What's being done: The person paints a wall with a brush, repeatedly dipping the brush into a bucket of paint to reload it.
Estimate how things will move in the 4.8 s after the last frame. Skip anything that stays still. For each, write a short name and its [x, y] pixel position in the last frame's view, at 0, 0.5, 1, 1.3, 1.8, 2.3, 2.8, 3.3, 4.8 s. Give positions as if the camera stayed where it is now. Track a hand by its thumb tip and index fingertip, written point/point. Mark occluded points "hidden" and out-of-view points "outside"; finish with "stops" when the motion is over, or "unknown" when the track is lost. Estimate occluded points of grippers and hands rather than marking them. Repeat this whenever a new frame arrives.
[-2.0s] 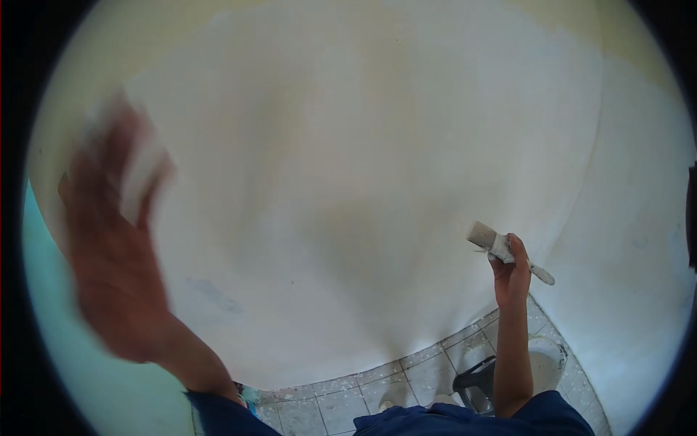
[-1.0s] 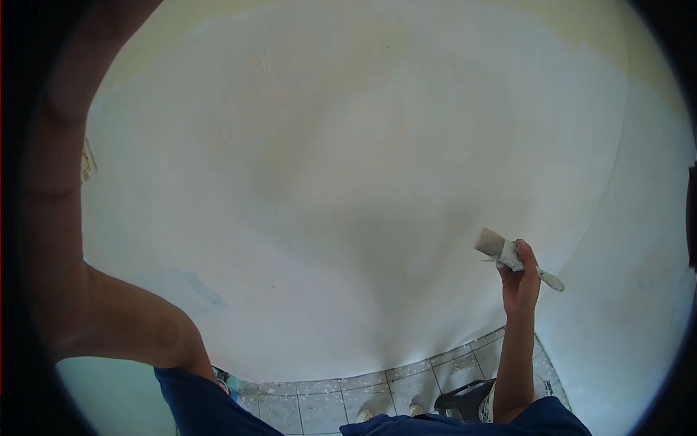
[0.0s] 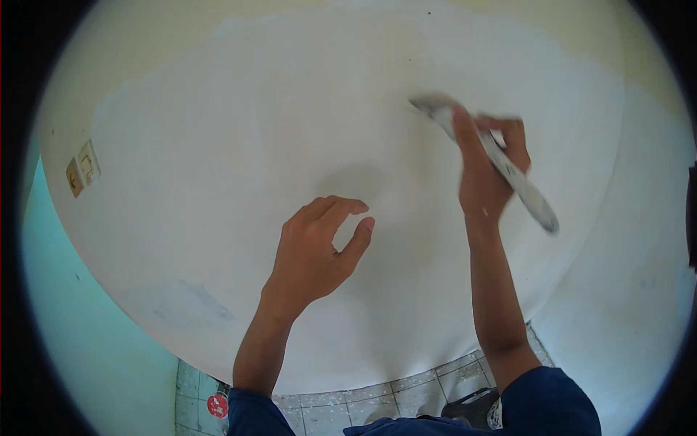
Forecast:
paintbrush with white handle: [481, 147] [467, 173] [466, 147] [430, 192] [423, 198] [420, 169] [405, 163] [444, 164] [528, 413]
left hand: [366, 221]/[363, 211] [368, 210]/[363, 202] [344, 209]/[340, 201] [350, 226]/[346, 219] [354, 235]/[349, 227] [362, 242]/[357, 236] [357, 252]/[352, 247] [367, 264]/[364, 258] [511, 410]/[514, 396]
right hand: [458, 115]/[471, 126] [441, 144]/[460, 158] [434, 115]/[454, 133] [409, 187]/[417, 177] [404, 193]/[417, 191] [399, 161]/[410, 152] [382, 156]/[395, 148] [427, 156]/[444, 164] [523, 415]/[526, 408]

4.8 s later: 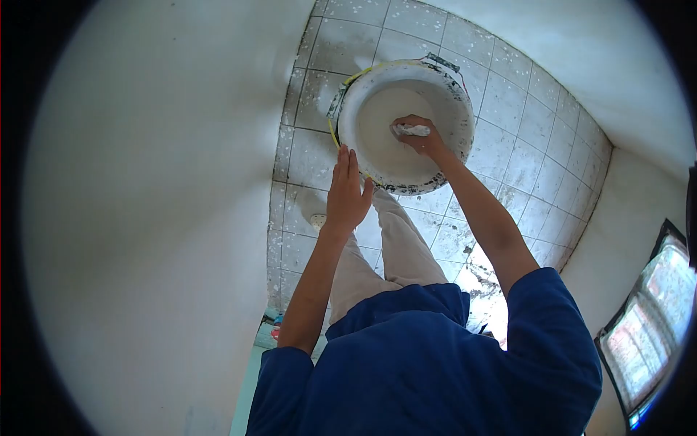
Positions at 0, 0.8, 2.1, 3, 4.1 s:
paintbrush with white handle: [408, 130] [441, 190] [42, 230] hidden hidden
left hand: [368, 180]/[349, 152] [376, 187]/[352, 152] [185, 412]/[165, 395] unknown
right hand: [402, 138]/[397, 125] [432, 185]/[433, 172] unknown

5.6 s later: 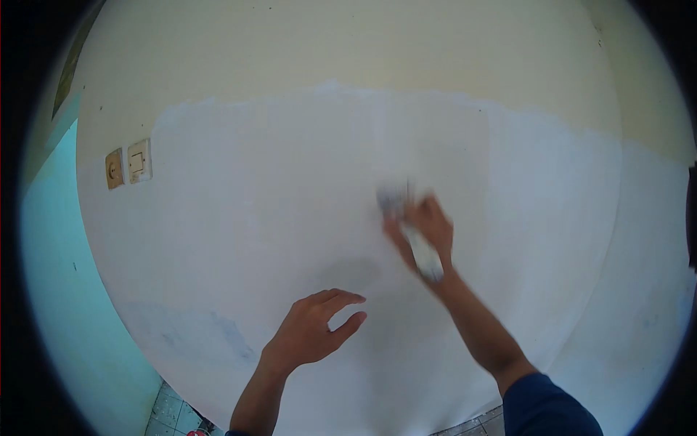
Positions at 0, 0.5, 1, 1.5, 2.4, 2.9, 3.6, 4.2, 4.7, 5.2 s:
paintbrush with white handle: [411, 230] [395, 230] [407, 264] [502, 214] [526, 165] [521, 234] [481, 181] [440, 207] [441, 254] [447, 396]
left hand: [361, 316]/[362, 302] [364, 312]/[364, 298] [387, 312]/[388, 297] [462, 309]/[461, 296] [461, 306]/[459, 293] [436, 315]/[432, 302] [430, 316]/[427, 302] [414, 338]/[413, 323] [359, 341]/[358, 327] [360, 370]/[363, 360]
right hand: [391, 218]/[402, 218] [377, 224]/[387, 219] [393, 261]/[400, 259] [488, 210]/[497, 208] [501, 159]/[511, 153] [498, 216]/[509, 217] [456, 187]/[470, 186] [417, 195]/[430, 193] [418, 229]/[428, 232] [438, 391]/[445, 391]

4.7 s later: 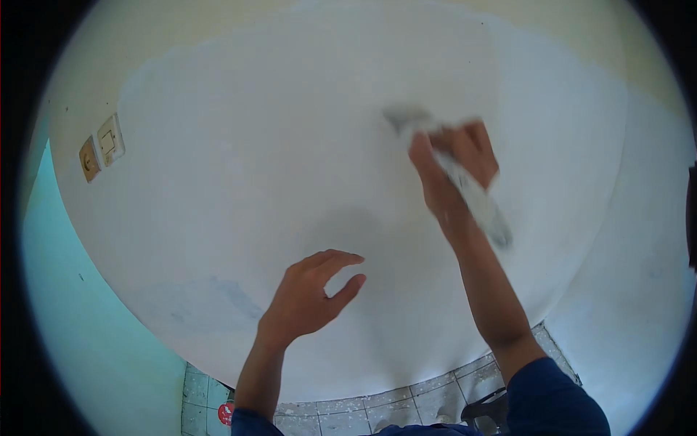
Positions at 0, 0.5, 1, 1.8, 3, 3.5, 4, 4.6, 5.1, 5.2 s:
paintbrush with white handle: [446, 169] [461, 334] [563, 401] [547, 400] [547, 361] [476, 344] [511, 261] [547, 125] [553, 59] [545, 51]
left hand: [362, 281]/[360, 265] [368, 314]/[369, 302] [501, 368]/[503, 361] [520, 410]/[523, 396] [485, 364]/[481, 356] [410, 345]/[408, 337] [426, 302]/[426, 294] [450, 216]/[448, 206] unknown
right hand: [417, 141]/[429, 144] [451, 328]/[458, 329] [561, 394]/[570, 389] [541, 401]/[546, 394] [550, 358]/[552, 356] [476, 338]/[480, 337] [513, 250]/[517, 249] [551, 98]/[536, 111] [535, 41]/[533, 48] [527, 34]/[526, 39]

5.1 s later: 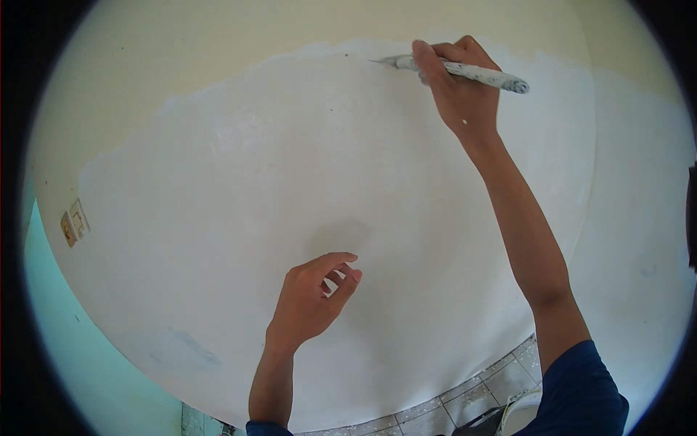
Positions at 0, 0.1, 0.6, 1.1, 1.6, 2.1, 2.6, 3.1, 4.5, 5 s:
paintbrush with white handle: [449, 69] [438, 60] [438, 74] [457, 136] [466, 135] [455, 141] [430, 134] [371, 125] [336, 268] [487, 214]
right hand: [413, 51]/[418, 62] [402, 44]/[408, 51] [405, 58]/[417, 74] [427, 121]/[439, 134] [438, 121]/[450, 130] [423, 127]/[439, 138] [390, 119]/[412, 125] [330, 106]/[355, 117] [302, 255]/[316, 261] [466, 209]/[476, 216]

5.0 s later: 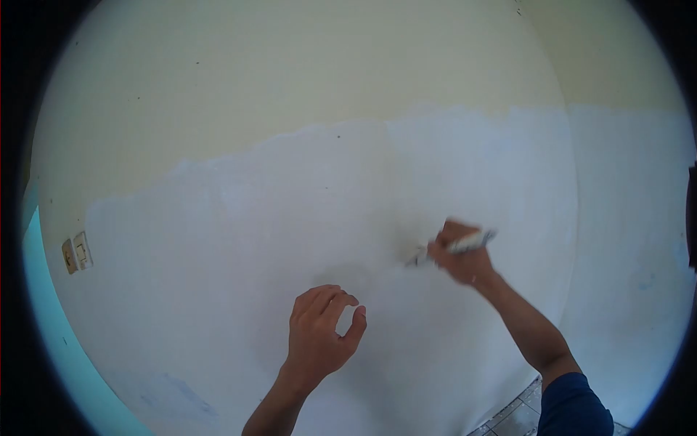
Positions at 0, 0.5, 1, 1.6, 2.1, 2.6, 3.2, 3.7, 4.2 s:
paintbrush with white handle: [450, 247] [450, 320] [561, 430] outside outside outside outside outside outside
white paint bucket: hidden [535, 426] [535, 426] outside outside outside outside outside outside
left hand: [360, 309]/[354, 306] [385, 320]/[383, 317] [459, 414]/[460, 409] outside outside outside outside outside outside
right hand: [428, 245]/[440, 252] [439, 319]/[443, 320] [557, 416]/[563, 409] outside outside outside outside outside outside

